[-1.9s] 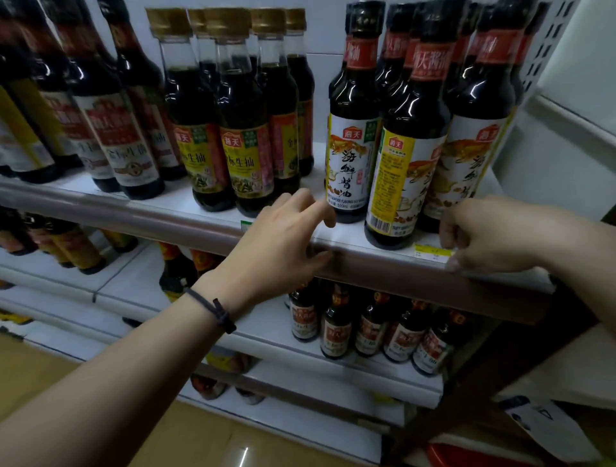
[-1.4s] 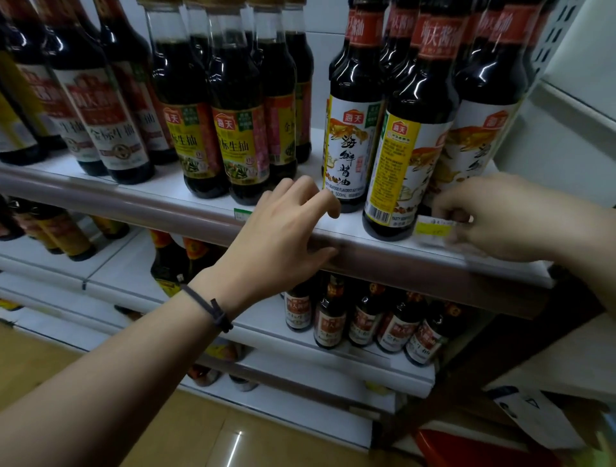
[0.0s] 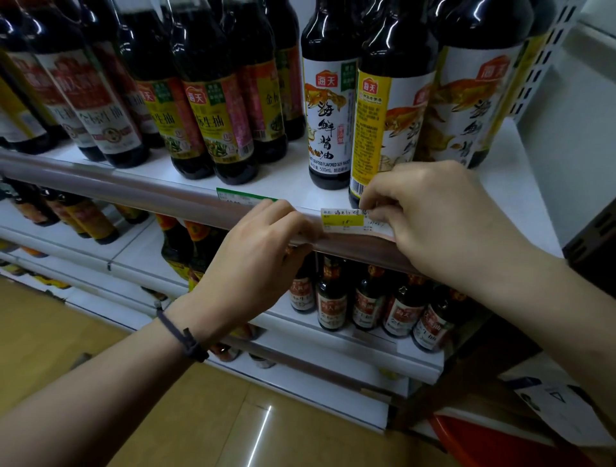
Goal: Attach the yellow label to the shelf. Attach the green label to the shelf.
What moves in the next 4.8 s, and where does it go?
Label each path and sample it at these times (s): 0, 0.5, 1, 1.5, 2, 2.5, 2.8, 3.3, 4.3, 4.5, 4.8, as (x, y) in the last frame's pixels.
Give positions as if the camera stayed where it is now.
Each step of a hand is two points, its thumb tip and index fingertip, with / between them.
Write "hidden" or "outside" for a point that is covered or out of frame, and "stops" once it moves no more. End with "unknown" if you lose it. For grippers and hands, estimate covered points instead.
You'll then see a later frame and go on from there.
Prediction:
yellow and white price label: (354, 222) (355, 236) (356, 246) (354, 248) (303, 239) (242, 228) stops
green and white price label: (244, 197) (244, 197) (244, 197) (244, 197) (244, 197) (234, 193) (235, 194) (202, 172) (199, 197) (194, 201) (199, 202)
left hand: (308, 248)/(313, 233) (311, 244)/(311, 234) (314, 243)/(317, 226) (313, 243)/(320, 228) (225, 232)/(210, 197) (154, 210)/(146, 180) (159, 204)/(154, 188) (166, 210)/(164, 194) (167, 210)/(165, 201) stops
right hand: (377, 211)/(361, 206) (370, 228)/(366, 218) (365, 225)/(373, 224) (367, 228)/(371, 222) (276, 200)/(276, 186) (229, 191)/(241, 196) (228, 187)/(233, 199) (192, 163)/(182, 157) (195, 186)/(191, 185) (193, 187)/(193, 190) (204, 195)/(196, 182)

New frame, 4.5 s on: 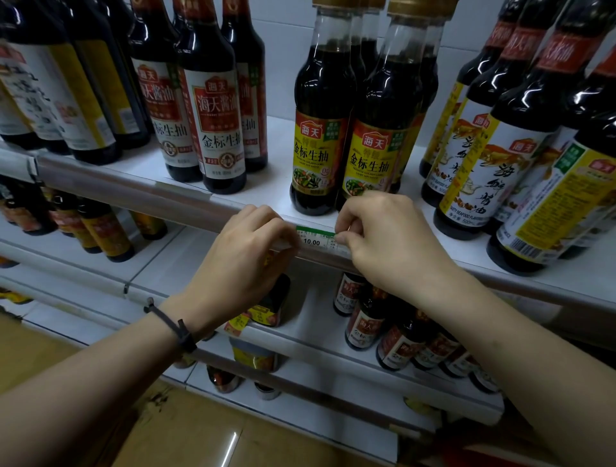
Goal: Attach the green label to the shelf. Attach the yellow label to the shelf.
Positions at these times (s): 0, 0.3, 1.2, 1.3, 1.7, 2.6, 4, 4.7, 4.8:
green and white price label: (321, 241) (324, 242) (330, 254) (330, 254) (329, 255) hidden hidden (313, 250) (313, 250)
yellow and white price label: (183, 192) (183, 192) (183, 192) (183, 192) (183, 192) (183, 192) (184, 176) (182, 195) (184, 201)
left hand: (293, 250)/(293, 241) (289, 251)/(291, 240) (300, 245)/(301, 231) (302, 243)/(296, 231) (292, 232)/(279, 230) (140, 195)/(140, 168) (142, 211)/(147, 200) (143, 210)/(150, 199) (146, 208)/(149, 199)
right hand: (337, 230)/(338, 233) (341, 238)/(344, 225) (339, 242)/(348, 227) (341, 239)/(350, 226) (339, 238)/(347, 224) (163, 182)/(181, 168) (189, 169)/(182, 168) (188, 188)/(184, 181) (188, 191)/(186, 181)

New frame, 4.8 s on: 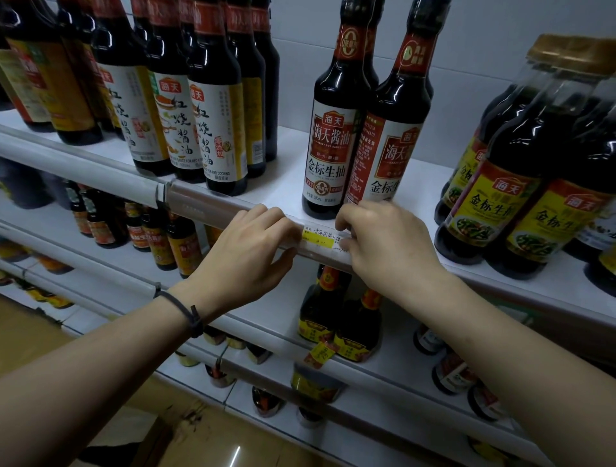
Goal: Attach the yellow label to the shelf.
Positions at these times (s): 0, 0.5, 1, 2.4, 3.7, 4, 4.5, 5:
yellow and white price label: (323, 240) (325, 245) (329, 250) (357, 265) hidden hidden hidden hidden
left hand: (295, 247)/(295, 237) (308, 249)/(306, 228) (310, 245)/(304, 232) (360, 293)/(350, 254) (474, 437)/(466, 415) (470, 449)/(470, 435) (493, 450)/(498, 433) (496, 452)/(488, 426)
right hand: (342, 233)/(339, 222) (340, 234)/(344, 228) (347, 234)/(352, 232) (414, 277)/(412, 251) (544, 445)/(542, 433) (567, 465)/(564, 462) (551, 464)/(548, 434) (551, 447)/(545, 441)

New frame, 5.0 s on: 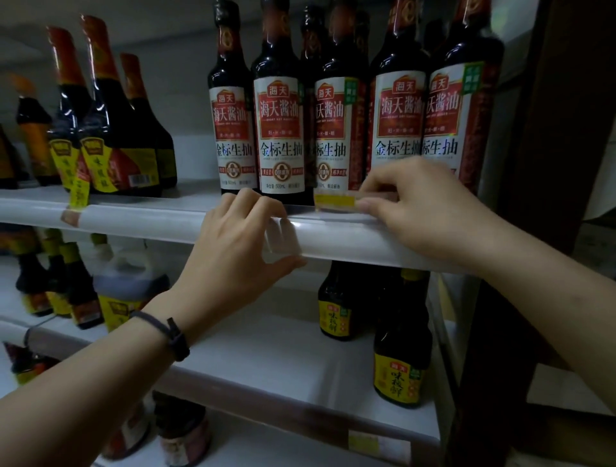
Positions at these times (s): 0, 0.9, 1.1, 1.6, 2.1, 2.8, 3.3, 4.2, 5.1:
yellow and white price label with red edge: (346, 201) (331, 211) (323, 224) (323, 236) (318, 241) (290, 236) hidden hidden hidden
yellow and red handwritten price label: (78, 193) (78, 193) (78, 193) (78, 193) (78, 193) (78, 193) (78, 193) (68, 208) (59, 190)
left hand: (303, 262)/(281, 218) (295, 254)/(276, 226) (293, 252)/(275, 225) (304, 257)/(295, 215) (304, 258)/(294, 224) (190, 281)/(188, 230) (31, 250)/(29, 226) (61, 221)/(56, 203) (53, 222)/(46, 210)
right hand: (355, 197)/(352, 201) (344, 196)/(338, 196) (334, 209)/(330, 209) (343, 213)/(324, 214) (330, 228)/(341, 212) (266, 245)/(267, 210) (82, 193)/(75, 180) (71, 180)/(69, 182) (64, 180)/(67, 177)

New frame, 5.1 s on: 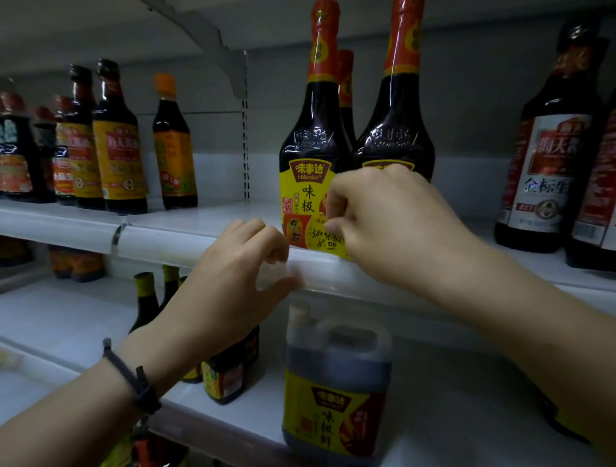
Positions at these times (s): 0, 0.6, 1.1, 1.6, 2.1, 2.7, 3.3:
yellow and red handwritten price label: (322, 237) (323, 259) (323, 267) (324, 268) (322, 269) (327, 274) (327, 276)
left hand: (302, 284)/(281, 262) (310, 279)/(287, 257) (309, 275)/(285, 260) (306, 283)/(291, 254) (305, 281)/(299, 251) stops
right hand: (329, 220)/(332, 216) (334, 240)/(329, 235) (339, 242)/(328, 240) (332, 246)/(321, 243) (333, 242)/(324, 232) (349, 268)/(352, 263) (360, 273)/(363, 269)

